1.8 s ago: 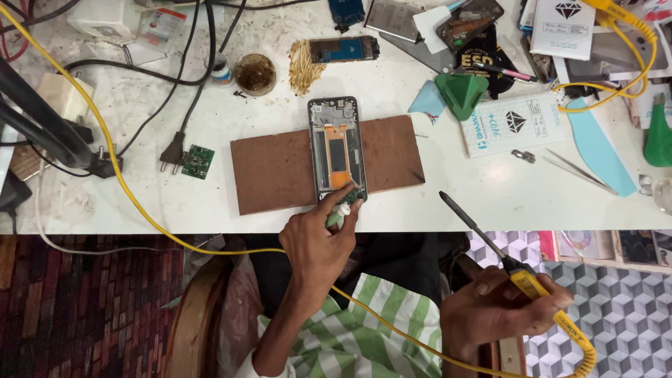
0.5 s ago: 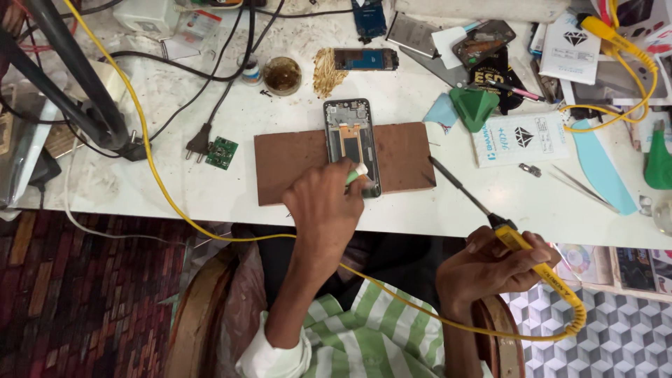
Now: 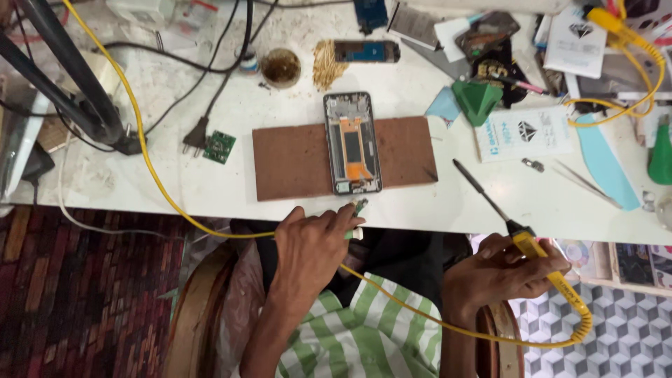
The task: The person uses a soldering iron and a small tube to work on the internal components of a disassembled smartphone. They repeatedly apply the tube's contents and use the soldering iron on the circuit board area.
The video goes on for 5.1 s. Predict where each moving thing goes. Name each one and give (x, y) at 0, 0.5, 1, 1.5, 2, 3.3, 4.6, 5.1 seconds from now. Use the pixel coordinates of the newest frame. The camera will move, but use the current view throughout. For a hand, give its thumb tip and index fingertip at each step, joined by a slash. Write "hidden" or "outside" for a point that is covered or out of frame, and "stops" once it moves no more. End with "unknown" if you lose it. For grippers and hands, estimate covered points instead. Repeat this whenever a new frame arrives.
yellow soldering iron: (523, 240) (522, 245) (514, 246) (516, 247) (509, 248) (505, 252) (511, 249) (497, 251)
green tube-shaped tool with white cap: (351, 233) (350, 246) (338, 198) (348, 195) (350, 192) (362, 234) (369, 206) (371, 177)
small green phone circuit board: (359, 207) (361, 221) (363, 186) (363, 179) (366, 179) (370, 192) (372, 184) (369, 186)
left hand: (356, 219)/(348, 205) (342, 242)/(355, 214) (354, 182)/(346, 185) (341, 199)/(352, 167) (351, 191)/(353, 180) (350, 199)/(358, 187) (356, 209)/(364, 172) (373, 186)/(364, 169)
right hand: (563, 265)/(536, 243) (555, 269)/(527, 255) (553, 269)/(526, 257) (553, 273)/(521, 254) (549, 270)/(525, 253) (542, 279)/(511, 258) (552, 275)/(520, 257) (538, 272)/(510, 253)

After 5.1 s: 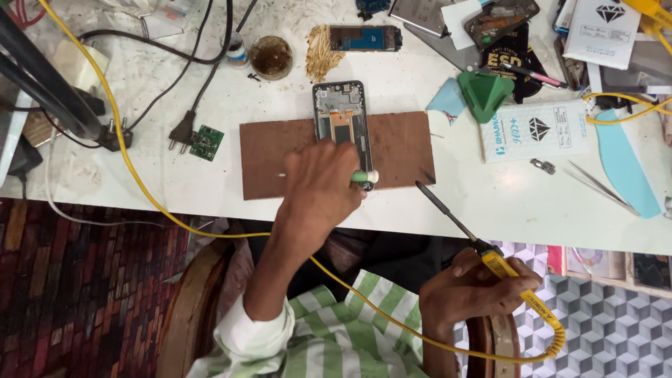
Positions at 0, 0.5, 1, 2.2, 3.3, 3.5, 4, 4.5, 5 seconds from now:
yellow soldering iron: (492, 260) (513, 261) (523, 255) (483, 153) (320, 58) (316, 57) (490, 86) (512, 210) (509, 206)
green tube-shaped tool with white cap: (360, 176) (325, 175) (329, 186) (269, 195) (269, 177) (267, 176) (255, 167) (327, 155) (330, 168)
left hand: (363, 186)/(353, 168) (335, 180)/(335, 151) (355, 196)/(338, 170) (266, 184)/(297, 186) (271, 176)/(282, 166) (265, 174)/(281, 164) (248, 164)/(267, 149) (310, 154)/(348, 158) (343, 187)/(358, 141)
right hand: (534, 287)/(507, 263) (548, 291)/(514, 268) (563, 288)/(521, 260) (517, 176)/(505, 149) (322, 65)/(312, 53) (317, 67)/(309, 51) (538, 102)/(493, 97) (553, 226)/(509, 212) (547, 221)/(506, 210)

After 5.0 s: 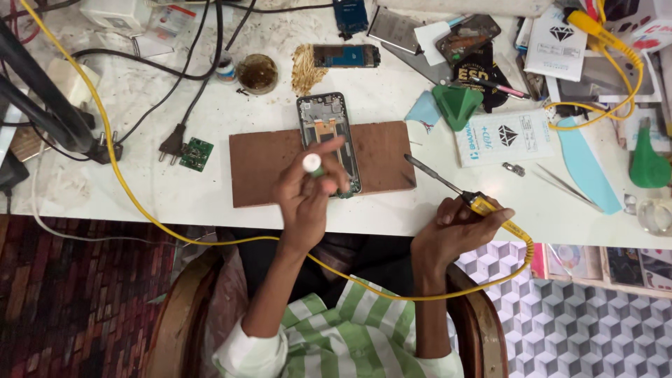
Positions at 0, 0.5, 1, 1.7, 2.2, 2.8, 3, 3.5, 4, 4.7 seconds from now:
yellow soldering iron: (480, 205) (461, 216) (459, 214) (453, 213) (447, 213) (444, 211) (445, 211) (442, 208) (442, 210) (435, 217)
green tube-shaped tool with white cap: (316, 169) (303, 173) (306, 168) (310, 173) (311, 175) (313, 174) (315, 174) stops
left hand: (329, 185)/(340, 145) (293, 178)/(322, 160) (298, 174)/(325, 160) (309, 170)/(330, 168) (323, 174)/(335, 157) (329, 173)/(336, 154) stops
right hand: (514, 217)/(478, 209) (506, 221)/(475, 211) (503, 216)/(470, 208) (498, 210)/(473, 209) (493, 208)/(465, 211) (490, 205)/(466, 210) (488, 203)/(465, 209) (488, 204)/(463, 205) (486, 202)/(461, 208) (476, 213)/(454, 220)

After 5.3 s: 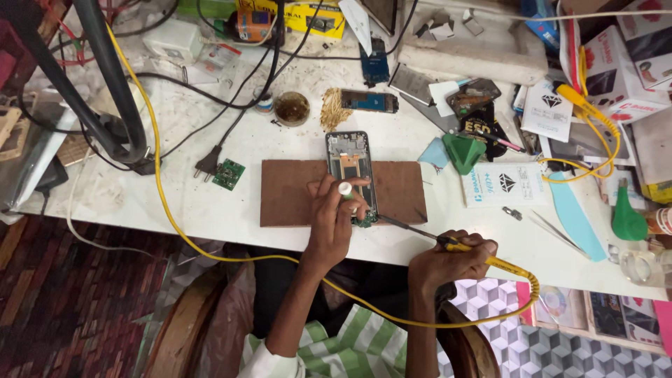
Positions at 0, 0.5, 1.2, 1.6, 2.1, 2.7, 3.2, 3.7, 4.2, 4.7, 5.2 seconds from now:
yellow soldering iron: (452, 246) (451, 245) (450, 242) (448, 247) (444, 246) (490, 251) (445, 161) (370, 98) (356, 115) (351, 123) (356, 123)
left hand: (354, 196)/(368, 182) (356, 197)/(369, 184) (358, 193)/(369, 181) (359, 195)/(369, 180) (355, 193)/(369, 181) (351, 191)/(366, 180) (353, 192)/(363, 189) (354, 189)/(366, 186) (360, 194)/(370, 188) (360, 197)/(372, 190) (362, 199)/(373, 194)
right hand: (494, 246)/(469, 246) (493, 244)/(470, 245) (491, 240)/(469, 246) (486, 247)/(465, 253) (484, 247)/(462, 254) (531, 272)/(504, 253) (467, 159)/(458, 158) (381, 96)/(369, 91) (362, 122)/(351, 108) (352, 134)/(344, 118) (365, 135)/(354, 124)

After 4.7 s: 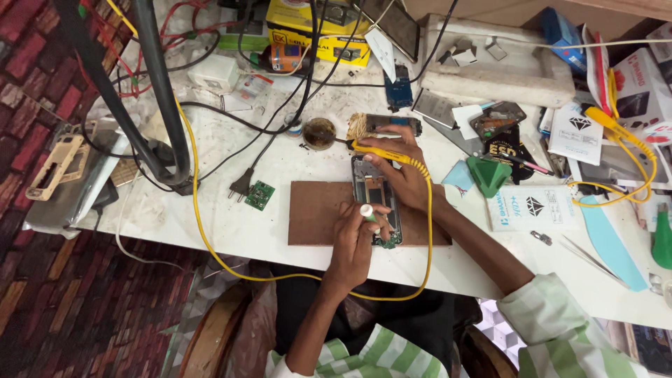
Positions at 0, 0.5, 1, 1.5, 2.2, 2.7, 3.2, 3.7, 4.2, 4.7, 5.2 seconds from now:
yellow soldering iron: (368, 149) (372, 149) (540, 265) (497, 279) (473, 269) (474, 267) (468, 267) (467, 266) (467, 265) (463, 263) (440, 251)
left hand: (376, 218)/(388, 212) (378, 220)/(389, 216) (369, 216)/(381, 211) (363, 211)/(375, 205) (365, 213)/(379, 205) (365, 211)/(380, 205) (367, 214)/(383, 205) (367, 212)/(383, 205) (366, 213)/(383, 204) stops
right hand: (368, 159)/(361, 144) (380, 160)/(370, 150) (570, 290)/(552, 264) (530, 298)/(504, 282) (509, 274)/(486, 265) (506, 267)/(486, 268) (499, 265)/(482, 266) (501, 264)/(481, 266) (499, 263)/(479, 267) (492, 259)/(473, 277) (450, 232)/(443, 248)

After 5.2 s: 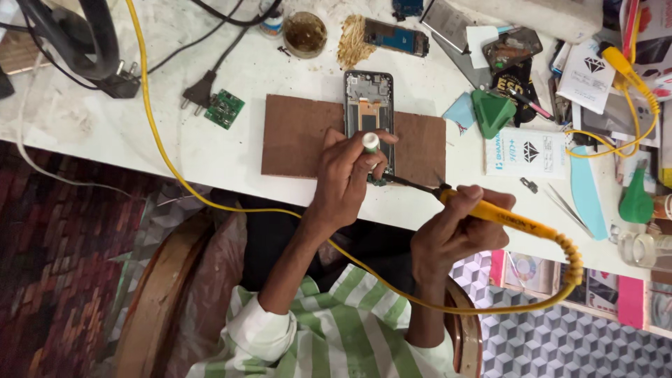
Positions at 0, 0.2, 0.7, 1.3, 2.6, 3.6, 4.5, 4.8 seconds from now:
yellow soldering iron: (458, 201) (457, 185) (455, 200) (453, 202) (449, 213) (515, 268) (472, 218) (468, 220)
right hand: (479, 182)/(459, 196) (468, 168)/(461, 183) (473, 184)/(461, 196) (464, 191)/(455, 198) (455, 199)/(457, 207) (546, 268)/(528, 270) (507, 218)/(494, 216) (504, 214)/(490, 216)

